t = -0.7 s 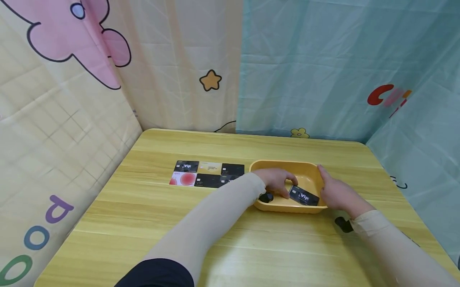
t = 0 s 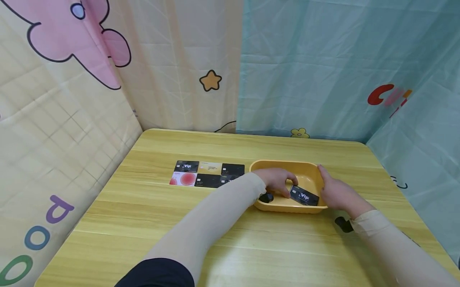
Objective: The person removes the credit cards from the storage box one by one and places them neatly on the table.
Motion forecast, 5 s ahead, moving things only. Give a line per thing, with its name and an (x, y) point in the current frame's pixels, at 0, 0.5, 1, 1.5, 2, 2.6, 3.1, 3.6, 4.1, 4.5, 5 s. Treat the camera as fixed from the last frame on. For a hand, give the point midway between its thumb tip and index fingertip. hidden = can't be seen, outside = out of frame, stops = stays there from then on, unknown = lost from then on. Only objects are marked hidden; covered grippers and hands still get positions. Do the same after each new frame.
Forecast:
black VIP card: (304, 196) (304, 196) (304, 196) (305, 195) (305, 193) (306, 191) (304, 184) (291, 171) (260, 167) (238, 171) (230, 192)
left hand: (294, 194) (295, 193) (294, 192) (295, 191) (296, 188) (297, 187) (296, 180) (281, 168) (249, 165) (227, 171) (218, 191)

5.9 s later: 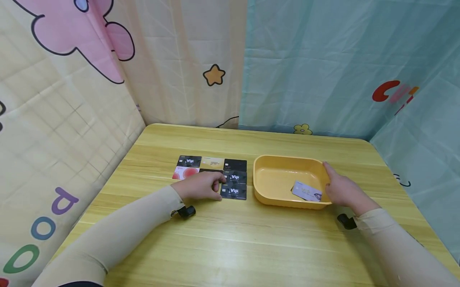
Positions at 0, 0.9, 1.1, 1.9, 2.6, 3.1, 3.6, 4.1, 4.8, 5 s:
left hand: (223, 193) (224, 195) (225, 196) (224, 195) (225, 193) (233, 181) (253, 171) (280, 166) (307, 169) (309, 171)

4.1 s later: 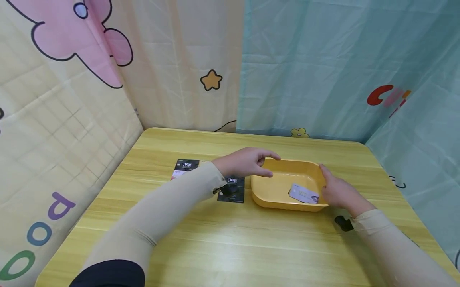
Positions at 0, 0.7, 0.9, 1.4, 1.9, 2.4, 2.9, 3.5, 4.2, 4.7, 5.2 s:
left hand: (277, 169) (303, 171) (306, 173) (307, 182) (300, 191) (298, 194) (298, 193) (299, 191) (300, 188) stops

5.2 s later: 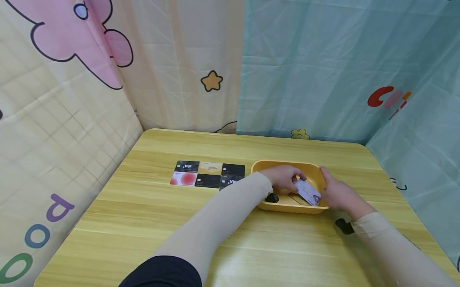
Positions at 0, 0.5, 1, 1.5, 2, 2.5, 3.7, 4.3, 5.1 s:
pale lavender card: (308, 192) (308, 192) (307, 186) (302, 175) (285, 166) (266, 167) (204, 192) stops
left hand: (302, 188) (302, 188) (301, 181) (295, 171) (276, 163) (256, 164) (197, 190) (195, 194) (197, 196)

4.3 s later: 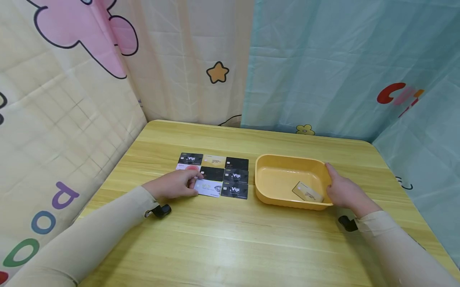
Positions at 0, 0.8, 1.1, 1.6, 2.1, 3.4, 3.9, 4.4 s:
left hand: (199, 188) (200, 189) (201, 189) (201, 189) (201, 190) (239, 168) (263, 164) (286, 163)

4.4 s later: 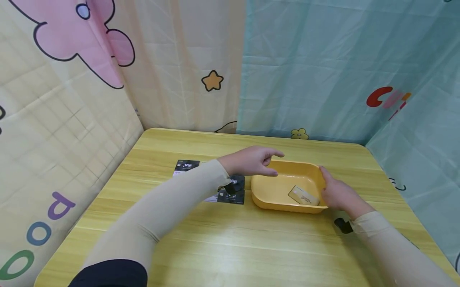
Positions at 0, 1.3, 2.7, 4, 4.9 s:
left hand: (281, 166) (304, 182) (299, 195) (298, 196) (299, 192)

